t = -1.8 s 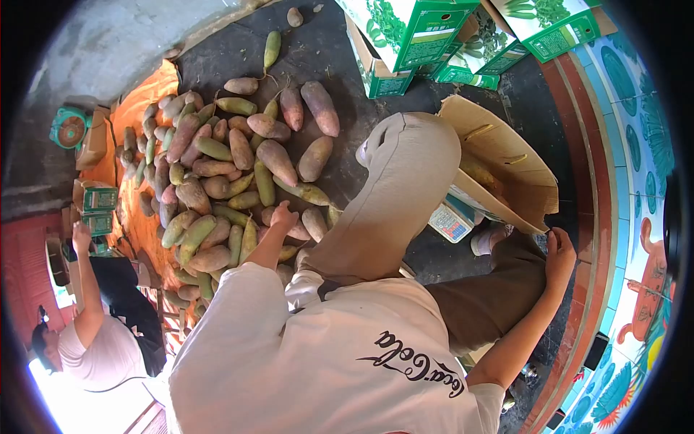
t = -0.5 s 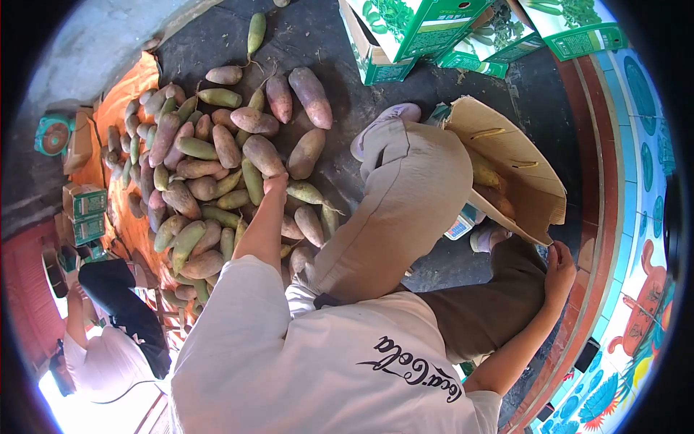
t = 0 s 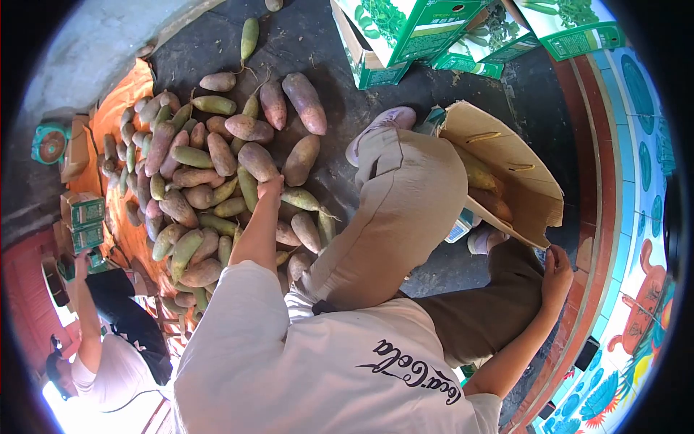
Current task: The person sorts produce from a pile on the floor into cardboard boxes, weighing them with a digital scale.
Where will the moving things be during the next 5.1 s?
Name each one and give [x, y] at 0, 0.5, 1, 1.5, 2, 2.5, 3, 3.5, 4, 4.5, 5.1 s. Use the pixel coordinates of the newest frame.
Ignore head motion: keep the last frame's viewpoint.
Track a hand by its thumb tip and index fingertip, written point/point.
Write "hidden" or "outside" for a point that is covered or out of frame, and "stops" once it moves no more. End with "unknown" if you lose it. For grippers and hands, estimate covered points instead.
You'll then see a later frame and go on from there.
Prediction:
pinkish-brown radish: [258, 162] [253, 162] [261, 150] [413, 66] [521, 172] [496, 187] [507, 193] [503, 183] stops
left hand: [283, 175]/[277, 179] [267, 170]/[267, 175] [255, 158]/[259, 170] [418, 108]/[392, 96] [541, 200]/[514, 186] [512, 208]/[492, 198] [521, 204]/[508, 197] [510, 216]/[497, 204] [475, 132]/[475, 123] [291, 204]/[286, 197] [305, 220]/[298, 206]
right hand: [551, 253]/[554, 246] [553, 253]/[555, 246] [553, 258]/[558, 251] [553, 268]/[556, 262] [550, 275]/[552, 273] [548, 275]/[549, 273] [547, 274]/[549, 273] [546, 266]/[549, 261] [547, 261]/[549, 256] stops

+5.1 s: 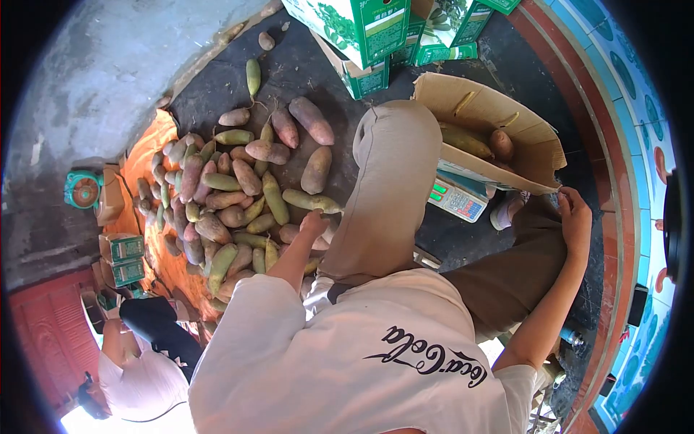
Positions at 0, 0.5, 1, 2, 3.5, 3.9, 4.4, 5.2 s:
thick brown radish: [317, 170] [317, 170] [317, 170] [321, 166] [510, 124] [490, 141] [495, 157] [484, 167]
left hand: [328, 222]/[321, 211] [325, 237]/[319, 225] [319, 213]/[310, 199] [325, 184]/[301, 171] [506, 114]/[483, 94] [488, 146]/[477, 105] [490, 153]/[494, 122] [509, 144]/[503, 133]

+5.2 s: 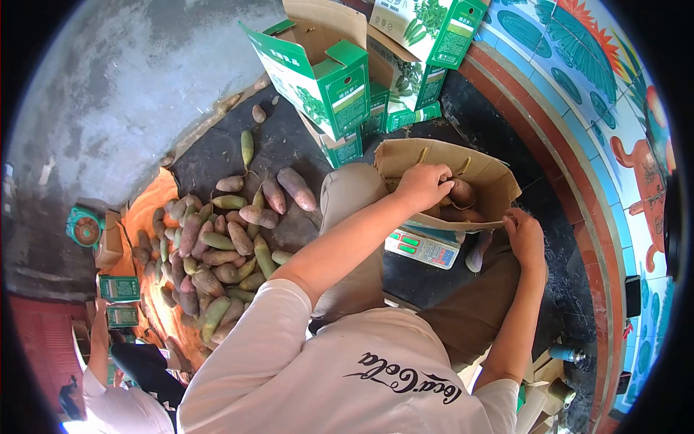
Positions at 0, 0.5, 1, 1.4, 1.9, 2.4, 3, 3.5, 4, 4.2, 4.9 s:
left hand: [451, 185]/[447, 177] [449, 161]/[435, 169] [452, 162]/[437, 170] [453, 164]/[438, 172] [452, 161]/[437, 170] [452, 161]/[441, 174] [454, 164]/[443, 174] [456, 166]/[443, 175] [458, 166]/[445, 176] [450, 158]/[441, 170] [289, 180]/[297, 191]

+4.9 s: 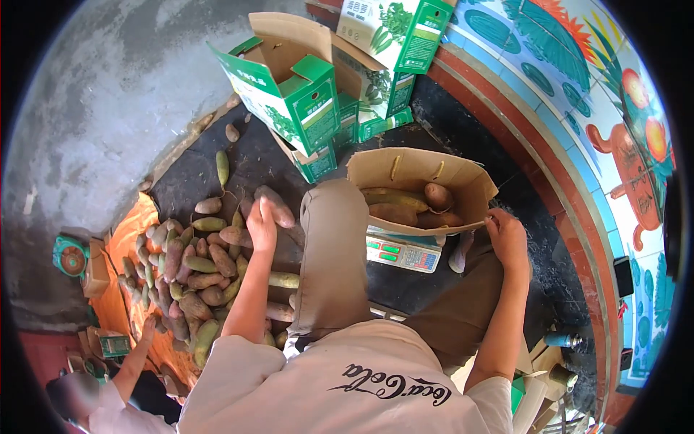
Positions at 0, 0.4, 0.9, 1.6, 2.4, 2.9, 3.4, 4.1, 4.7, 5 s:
long green radish: hidden [226, 318] [226, 318] [256, 338] [246, 232] [376, 144] [417, 195] stops
left hand: [264, 201]/[273, 211] [269, 304]/[263, 302] [264, 320]/[245, 311] [268, 323]/[249, 323] [211, 233]/[203, 231] [345, 124]/[332, 113] [365, 164]/[360, 146] [314, 145]/[331, 146] [322, 153]/[340, 157] [325, 154]/[343, 158]

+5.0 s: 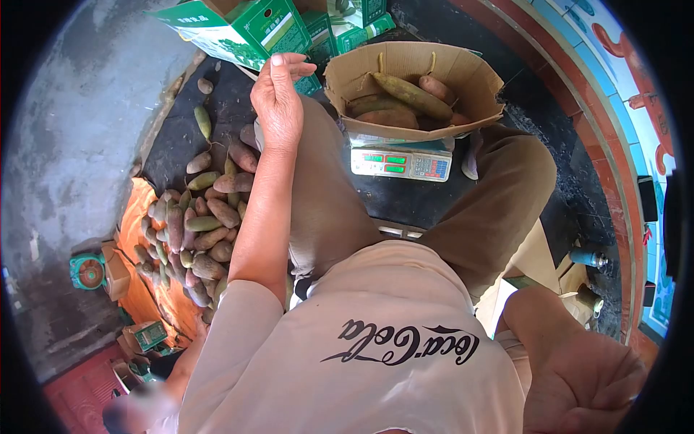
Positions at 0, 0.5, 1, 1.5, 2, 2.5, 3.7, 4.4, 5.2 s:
left hand: [273, 55]/[303, 58] [278, 55]/[309, 59] [278, 56]/[306, 63] [278, 56]/[308, 60] [273, 59]/[307, 62] [271, 58]/[308, 61] [297, 231]/[297, 232] [315, 224]/[311, 221] [313, 222]/[316, 216]

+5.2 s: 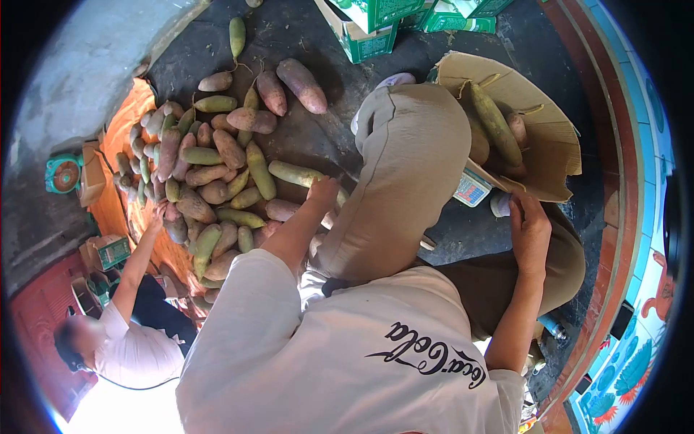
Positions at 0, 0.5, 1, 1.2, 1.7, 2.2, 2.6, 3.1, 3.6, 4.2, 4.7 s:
tapered green radish: [298, 175] [287, 170] [260, 143] [246, 81] [509, 110] [508, 154] stops
left hand: [329, 195]/[333, 189] [317, 174]/[320, 170] [226, 123]/[227, 113] [186, 73]/[180, 52] [552, 34]/[555, 5] [539, 123]/[553, 110] [510, 99]/[518, 93] [503, 89]/[505, 90] [480, 79]/[488, 88] [502, 79]/[505, 92] [518, 101]/[516, 108]
right hand: [514, 203]/[518, 192] [518, 208]/[522, 195] [532, 220]/[539, 210] [537, 225]/[545, 216] [546, 233]/[552, 227] [545, 234]/[549, 229] [526, 240]/[527, 235] [550, 284]/[546, 272] [530, 284]/[531, 280] [540, 327]/[541, 322] [486, 277]/[484, 279]

